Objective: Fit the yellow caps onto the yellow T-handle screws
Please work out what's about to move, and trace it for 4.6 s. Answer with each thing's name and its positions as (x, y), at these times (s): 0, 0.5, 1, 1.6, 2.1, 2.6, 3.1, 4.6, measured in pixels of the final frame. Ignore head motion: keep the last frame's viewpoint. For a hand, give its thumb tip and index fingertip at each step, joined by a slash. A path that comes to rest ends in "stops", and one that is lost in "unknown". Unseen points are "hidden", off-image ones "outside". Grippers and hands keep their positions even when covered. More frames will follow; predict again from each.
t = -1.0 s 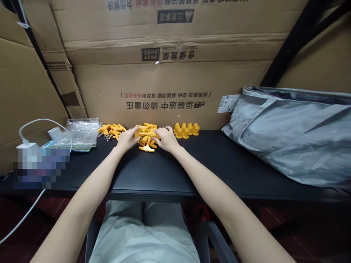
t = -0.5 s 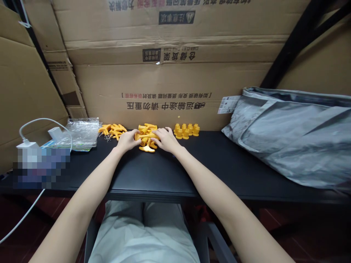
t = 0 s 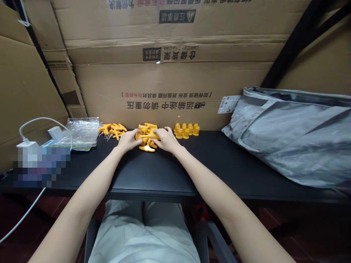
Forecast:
yellow T-handle screw: (140, 136) (140, 136) (140, 136) (140, 136) (140, 136) (137, 134) (136, 134) (115, 123)
yellow cap: (154, 136) (154, 135) (153, 135) (154, 136) (154, 135) (198, 123) (194, 135) (192, 133)
left hand: (141, 139)/(141, 133) (141, 140)/(141, 133) (140, 140)/(140, 133) (142, 140)/(141, 134) (141, 139)/(140, 134) (138, 137)/(137, 133) (137, 136)/(137, 132) (121, 132)/(121, 126)
right hand: (153, 139)/(152, 134) (153, 137)/(151, 134) (152, 137)/(150, 134) (153, 137)/(150, 133) (157, 136)/(153, 134) (195, 122)/(198, 120) (194, 137)/(195, 134) (172, 137)/(169, 140)

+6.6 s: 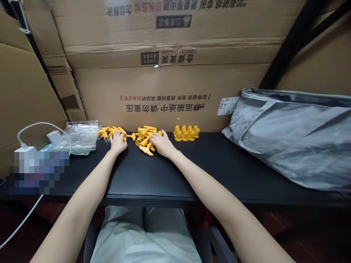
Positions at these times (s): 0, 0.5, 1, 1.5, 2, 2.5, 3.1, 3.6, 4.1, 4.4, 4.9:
yellow T-handle screw: (146, 149) (142, 140) (141, 139) (142, 141) (140, 140) (136, 133) (130, 136) (123, 131) (118, 127) (116, 125) (111, 130)
yellow cap: hidden hidden (151, 138) (152, 139) (158, 137) (178, 134) (198, 135) stops
left hand: (124, 141)/(126, 135) (134, 135)/(135, 127) (143, 141)/(142, 135) (144, 143)/(142, 138) (142, 143)/(140, 138) (137, 136)/(136, 135) (134, 139)/(135, 136) (128, 137)/(130, 132) (122, 134)/(122, 129) (120, 132)/(121, 126) (116, 136)/(117, 132)
right hand: (154, 141)/(149, 142) (154, 138)/(151, 138) (152, 139)/(149, 135) (153, 141)/(152, 137) (159, 138)/(158, 136) (176, 134)/(179, 133) (199, 139)/(200, 136) (192, 142)/(193, 139) (165, 138)/(162, 135) (159, 145)/(153, 143) (159, 144)/(154, 143)

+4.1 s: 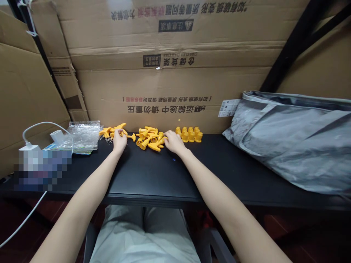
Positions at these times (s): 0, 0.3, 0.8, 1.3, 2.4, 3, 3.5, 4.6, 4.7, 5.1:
yellow T-handle screw: (119, 128) (117, 125) (112, 131) hidden hidden hidden hidden hidden hidden hidden
yellow T-handle screw: hidden hidden hidden (154, 140) (142, 139) (141, 141) (141, 140) stops
left hand: (123, 135)/(123, 130) (121, 133)/(122, 127) (118, 137)/(118, 133) (120, 136)/(122, 134) (142, 143)/(143, 137) (142, 144)/(142, 140) (142, 144)/(141, 138) (142, 143)/(143, 137) (142, 143)/(143, 134) (141, 141)/(142, 128)
right hand: (166, 139)/(163, 137) (160, 146)/(154, 144) (160, 145)/(155, 144) (160, 142)/(157, 142) (151, 141)/(151, 140) stops

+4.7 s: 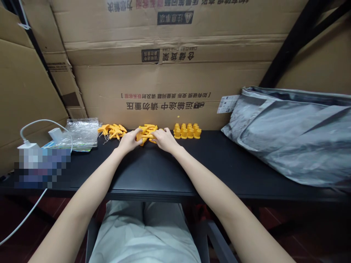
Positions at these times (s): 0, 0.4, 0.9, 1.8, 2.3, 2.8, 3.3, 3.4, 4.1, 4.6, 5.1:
yellow T-handle screw: (140, 135) (141, 134) (140, 136) (138, 135) (135, 134) (130, 130) (122, 128) (120, 128) (114, 124) (109, 128) hidden
yellow cap: (153, 136) (153, 135) (153, 135) (158, 133) (178, 136) (182, 136) stops
left hand: (141, 140)/(142, 131) (140, 138)/(140, 125) (142, 140)/(139, 132) (140, 139)/(137, 131) (136, 137)/(136, 133) (132, 132)/(131, 129) unknown
right hand: (152, 138)/(151, 136) (153, 137)/(151, 135) (153, 135)/(151, 135) (157, 135)/(156, 133) (175, 134)/(178, 133) (181, 138)/(182, 133) (168, 133)/(170, 135) (162, 139)/(163, 140) (162, 141)/(162, 143) (162, 141)/(162, 143) (160, 141)/(159, 139)

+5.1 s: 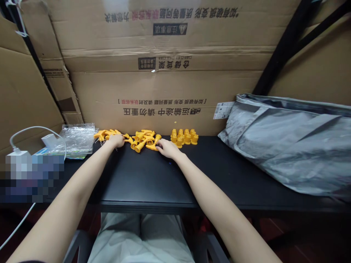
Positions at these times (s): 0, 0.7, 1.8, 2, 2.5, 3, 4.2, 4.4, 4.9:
yellow T-handle screw: hidden (137, 138) (144, 139) (146, 136) (142, 140) (140, 141) stops
yellow cap: hidden hidden (153, 131) (151, 130) (151, 140) stops
left hand: (127, 139)/(127, 139) (138, 137)/(138, 138) (147, 143)/(149, 142) (144, 140)/(146, 136) (143, 143)/(143, 134) (141, 145)/(141, 137) stops
right hand: (157, 147)/(156, 146) (156, 147)/(154, 145) (147, 137)/(148, 143) (150, 138)/(152, 141) (151, 143)/(150, 143) stops

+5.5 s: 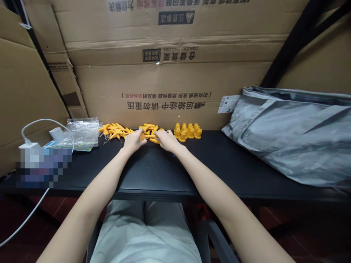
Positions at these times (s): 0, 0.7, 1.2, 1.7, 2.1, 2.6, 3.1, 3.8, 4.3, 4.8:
yellow T-handle screw: (144, 137) (144, 138) (144, 138) (140, 136) (139, 135) (139, 135) (137, 134) (127, 121) hidden hidden
yellow cap: (155, 136) (156, 136) (159, 135) (165, 130) (188, 134) stops
left hand: (144, 139)/(144, 132) (145, 141)/(144, 135) (144, 140)/(144, 136) (139, 140)/(138, 138) (139, 140)/(138, 138) (138, 138)/(139, 136) (137, 137)/(138, 134) (131, 126)/(130, 122) unknown
right hand: (157, 138)/(154, 137) (155, 139)/(154, 138) (158, 138)/(159, 135) (163, 130)/(166, 130) (185, 134)/(189, 132) (187, 136)/(190, 130) (187, 133)/(191, 128) (160, 142)/(162, 145) (160, 139)/(158, 138) (159, 141)/(155, 139)

